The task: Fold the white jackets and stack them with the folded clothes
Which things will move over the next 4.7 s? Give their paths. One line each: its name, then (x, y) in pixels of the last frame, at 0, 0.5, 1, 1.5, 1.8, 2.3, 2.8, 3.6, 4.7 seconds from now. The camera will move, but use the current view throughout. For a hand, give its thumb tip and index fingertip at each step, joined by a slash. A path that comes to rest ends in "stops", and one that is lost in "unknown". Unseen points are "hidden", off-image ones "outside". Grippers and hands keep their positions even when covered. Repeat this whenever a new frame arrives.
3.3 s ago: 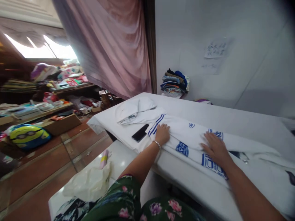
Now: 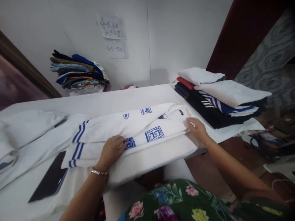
left hand: (128, 142)/(127, 141) (124, 140)/(125, 138) (115, 138)/(119, 133) (118, 142)/(122, 137) (120, 142)/(120, 138) (92, 125)/(90, 124) (96, 127)/(87, 125) (117, 130)/(113, 125) (117, 129)/(113, 124)
right hand: (187, 123)/(184, 121) (168, 129)/(166, 123) (157, 120)/(152, 120) (147, 121)/(142, 118) (136, 135)/(133, 128) (136, 136)/(133, 129) (136, 136)/(133, 129) (132, 131)/(132, 124) unknown

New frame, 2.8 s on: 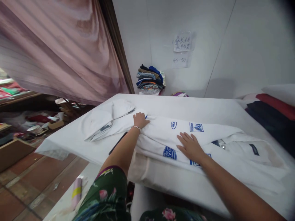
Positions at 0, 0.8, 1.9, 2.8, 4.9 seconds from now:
left hand: (149, 121)/(144, 117) (162, 131)/(161, 125) (163, 130)/(161, 124) (163, 130)/(161, 124) (145, 124)/(139, 124)

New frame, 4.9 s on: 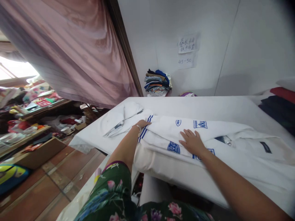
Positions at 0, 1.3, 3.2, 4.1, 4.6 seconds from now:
white jacket with blue stripes and badges: (189, 138) (188, 138) (226, 142) (221, 145) (223, 145)
left hand: (152, 123)/(146, 123) (152, 119)/(148, 113) (266, 154)/(256, 137) (203, 131)/(196, 124) (202, 137)/(192, 127)
right hand: (181, 140)/(180, 133) (181, 141)/(180, 133) (275, 132)/(270, 131) (264, 144)/(258, 133) (263, 139)/(266, 133)

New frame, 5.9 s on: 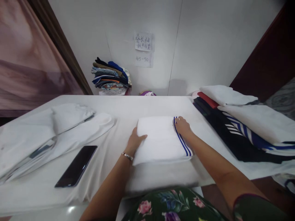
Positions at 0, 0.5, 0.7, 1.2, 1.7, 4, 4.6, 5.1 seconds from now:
white jacket with blue stripes and badges: (160, 139) (162, 139) (162, 139) (161, 139) (162, 139) (164, 138) (267, 78) (269, 113)
left hand: (146, 135)/(137, 127) (164, 154)/(162, 142) (163, 153)/(162, 141) (163, 152)/(162, 141) (149, 141)/(146, 134) (144, 137)/(144, 134) (229, 73)/(229, 69) (246, 112)/(240, 117)
right hand: (176, 122)/(174, 119) (166, 125)/(168, 120) (167, 125)/(167, 120) (168, 147)/(167, 136) (186, 149)/(186, 139) (203, 129)/(198, 120) outside outside

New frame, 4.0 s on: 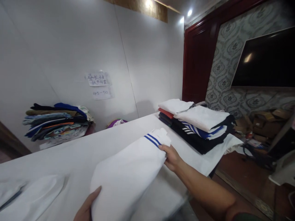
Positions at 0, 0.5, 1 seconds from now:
white jacket with blue stripes and badges: (129, 175) (181, 96) (201, 113)
left hand: (105, 187)/(108, 181) (158, 99)/(159, 96) (188, 117)/(188, 121)
right hand: (159, 147)/(156, 139) (208, 83)/(202, 82) (220, 114)/(224, 111)

